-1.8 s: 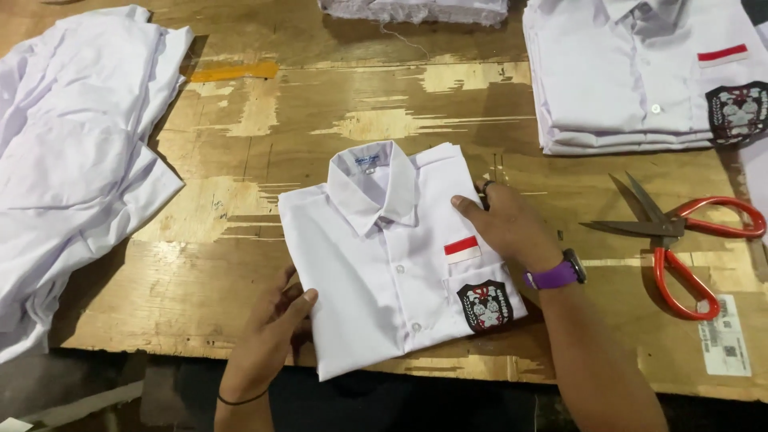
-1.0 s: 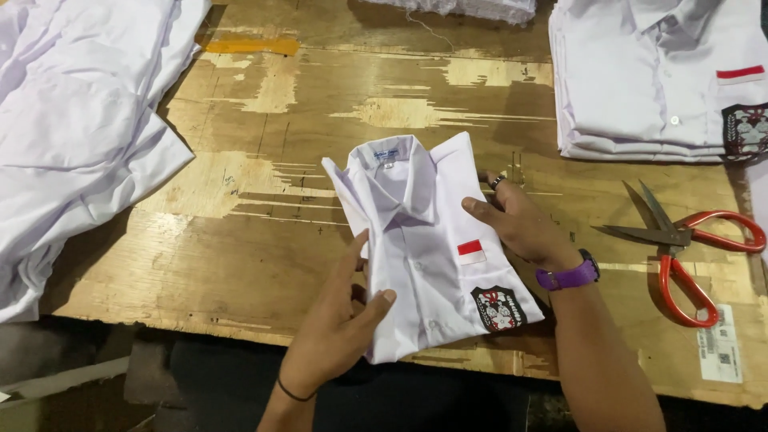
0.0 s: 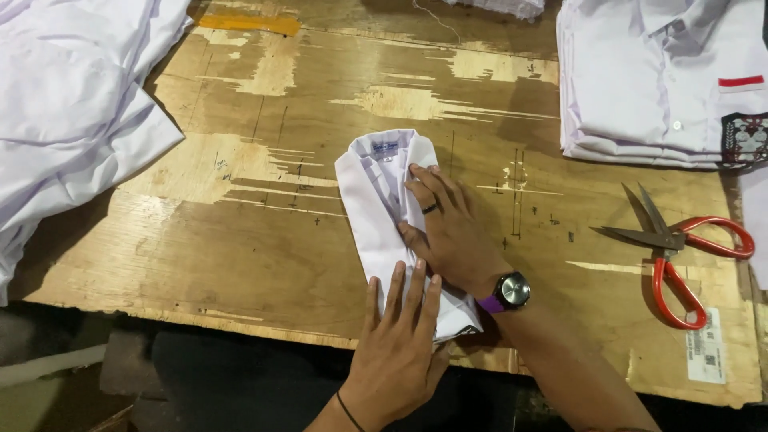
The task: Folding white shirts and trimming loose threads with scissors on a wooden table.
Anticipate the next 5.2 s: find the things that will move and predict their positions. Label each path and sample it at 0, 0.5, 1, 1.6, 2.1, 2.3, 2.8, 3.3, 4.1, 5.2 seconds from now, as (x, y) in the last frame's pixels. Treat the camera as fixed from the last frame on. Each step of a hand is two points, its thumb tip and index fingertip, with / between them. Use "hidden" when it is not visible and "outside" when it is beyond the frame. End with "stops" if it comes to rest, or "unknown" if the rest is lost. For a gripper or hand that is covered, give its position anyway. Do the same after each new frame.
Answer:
folded white shirt with flag and crest patches: (404, 240) (401, 238) (404, 240) (404, 238) (420, 239) (422, 247) (426, 253) (431, 256) (433, 253) (418, 248)
left hand: (447, 345)/(439, 278) (438, 331)/(436, 290) (414, 340)/(431, 309) (412, 329)/(444, 301) (433, 312)/(447, 261) (407, 200)/(490, 180) (461, 155)/(463, 172) (456, 156)/(436, 175) (459, 158)/(448, 174) (477, 296)/(518, 253)
right hand: (402, 226)/(406, 182) (401, 235)/(404, 173) (417, 248)/(406, 178) (440, 298)/(465, 218) (483, 312)/(495, 278) (487, 306)/(507, 274) (514, 308)/(527, 279) (505, 310)/(523, 285) (507, 293)/(514, 284) (473, 332)/(479, 287)

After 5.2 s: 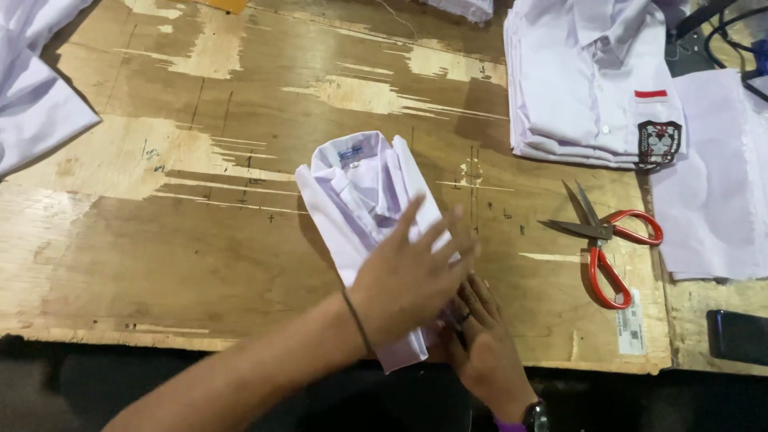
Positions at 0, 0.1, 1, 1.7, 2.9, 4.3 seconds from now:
folded white shirt with flag and crest patches: (384, 246) (387, 244) (350, 282) (360, 264) (346, 247) (352, 243)
left hand: (446, 292)/(484, 248) (439, 312)/(457, 277) (277, 332)/(256, 280) (262, 178)/(253, 179) (245, 315)/(227, 344) (262, 331)/(239, 305)
right hand: (440, 328)/(445, 283) (445, 324)/(447, 278) (406, 299)/(444, 209) (431, 178)/(452, 141) (252, 147)/(268, 161) (274, 131)/(293, 145)

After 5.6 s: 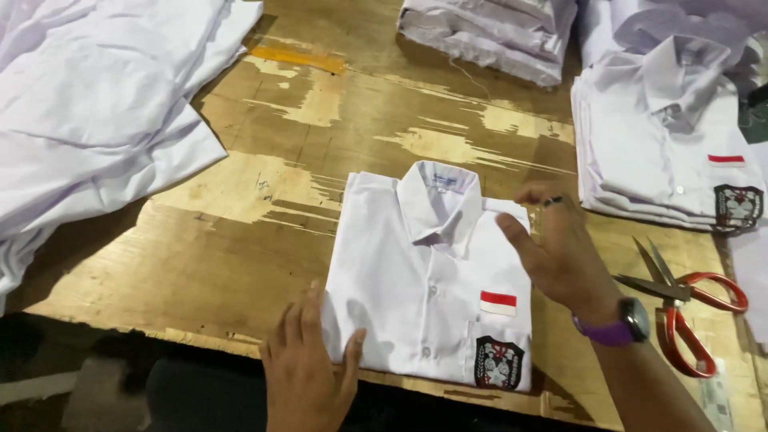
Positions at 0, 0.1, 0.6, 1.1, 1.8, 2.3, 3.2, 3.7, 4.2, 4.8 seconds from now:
folded white shirt with flag and crest patches: (432, 282) (433, 278) (429, 277) (435, 276) (438, 298) (435, 298) (446, 298) (432, 290) (434, 289) (433, 296)
left hand: (361, 334)/(314, 286) (359, 315)/(326, 269) (372, 203)/(359, 177) (369, 299)/(330, 252) (367, 317)/(342, 265) (360, 312)/(346, 254) (430, 306)/(403, 245) (434, 314)/(422, 239) (495, 412)/(509, 353) (476, 427)/(505, 372)
right hand: (505, 219)/(518, 200) (541, 244)/(548, 233) (504, 240)/(519, 233) (513, 252)/(525, 279) (508, 259)/(522, 237) (503, 258)/(502, 269) (501, 274)/(504, 218) (425, 265)/(452, 214) (428, 235)/(438, 187) (384, 241)/(361, 208)

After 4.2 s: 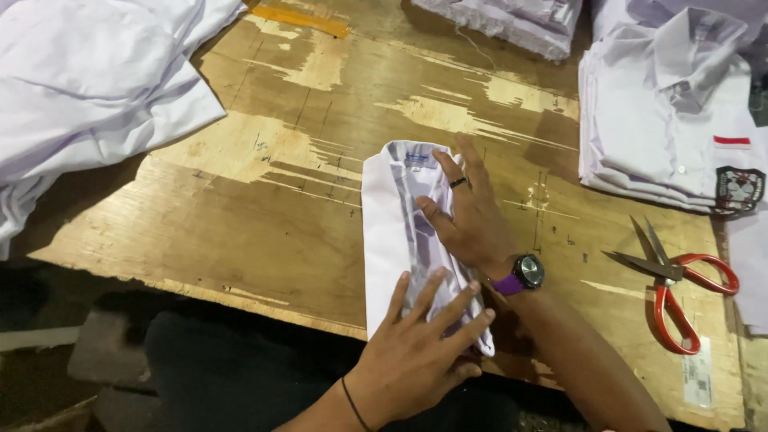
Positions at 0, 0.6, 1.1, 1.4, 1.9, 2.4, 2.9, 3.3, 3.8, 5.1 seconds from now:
folded white shirt with flag and crest patches: (422, 252) (422, 259) (418, 257) (416, 251) (418, 209) (419, 215) (423, 212) (425, 220) (433, 225) (418, 224)
left hand: (475, 370)/(491, 314) (457, 385)/(487, 333) (449, 371)/(470, 349) (453, 367)/(469, 343) (469, 349)/(488, 293) (462, 313)/(480, 291) (473, 358)/(485, 295) (433, 277)/(419, 231) (360, 239)/(328, 188) (383, 183)/(345, 157)
right hand: (420, 199)/(433, 152) (376, 203)/(355, 170) (370, 199)/(361, 159) (369, 192)/(367, 150) (390, 154)/(386, 114) (370, 178)/(373, 133) (371, 169)/(373, 126) (443, 229)/(476, 175) (511, 197)/(523, 180) (434, 189)/(459, 159)

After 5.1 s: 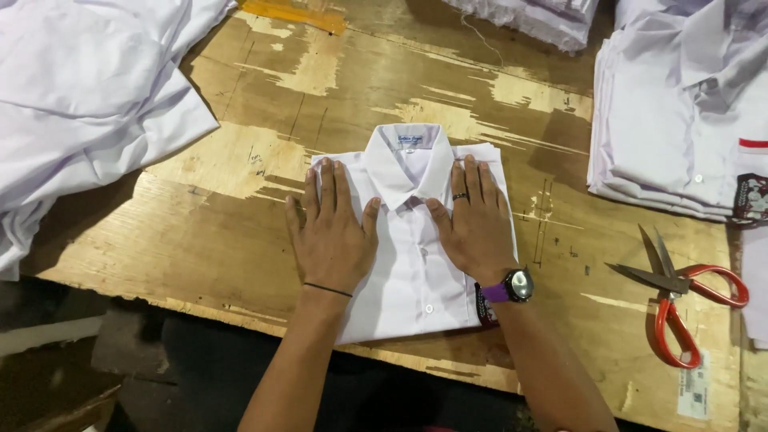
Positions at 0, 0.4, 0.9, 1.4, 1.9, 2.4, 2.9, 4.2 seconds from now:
folded white shirt with flag and crest patches: (414, 238) (422, 241) (421, 244) (424, 247) (418, 268) (415, 276) (441, 272) (699, 105)
left hand: (377, 199)/(339, 169) (345, 191)/(299, 158) (343, 251)/(312, 233) (362, 251)/(342, 237) (324, 244)/(324, 255) (333, 257)/(325, 259) (363, 229)/(366, 243) (628, 92)/(605, 54)
right hand: (431, 202)/(458, 167) (477, 181)/(493, 159) (497, 206)/(509, 209) (499, 207)/(498, 211) (500, 254)/(508, 249) (508, 263)/(505, 289) (553, 253)/(535, 277) outside

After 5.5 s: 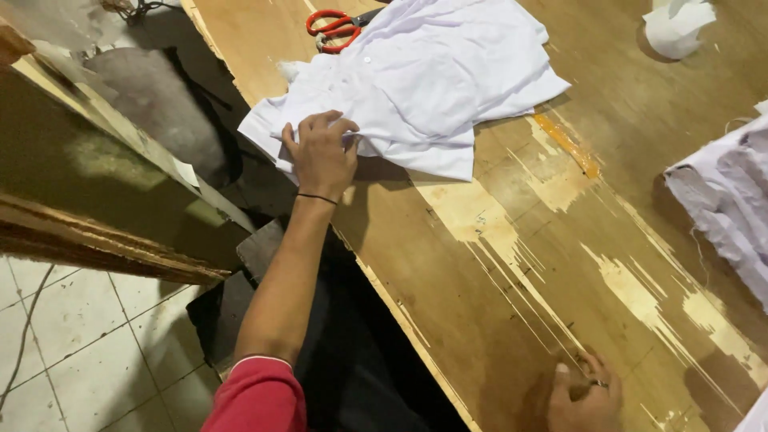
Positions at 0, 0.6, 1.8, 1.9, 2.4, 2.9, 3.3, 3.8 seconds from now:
loose white short-sleeved shirt: (426, 90) (430, 79) (496, 273) (487, 287) (479, 326) (466, 331) (485, 326) (482, 328)
left hand: (357, 142)/(357, 134) (385, 152)/(390, 140) (487, 381)/(492, 370) (498, 422)/(503, 409) (491, 319)/(525, 281) (466, 380)/(474, 322) outside/(447, 392) (519, 326)/(525, 309)
right hand: (564, 366)/(578, 352) (402, 125)/(386, 127) outside outside outside outside (671, 360)/(684, 339) (637, 396)/(647, 405)

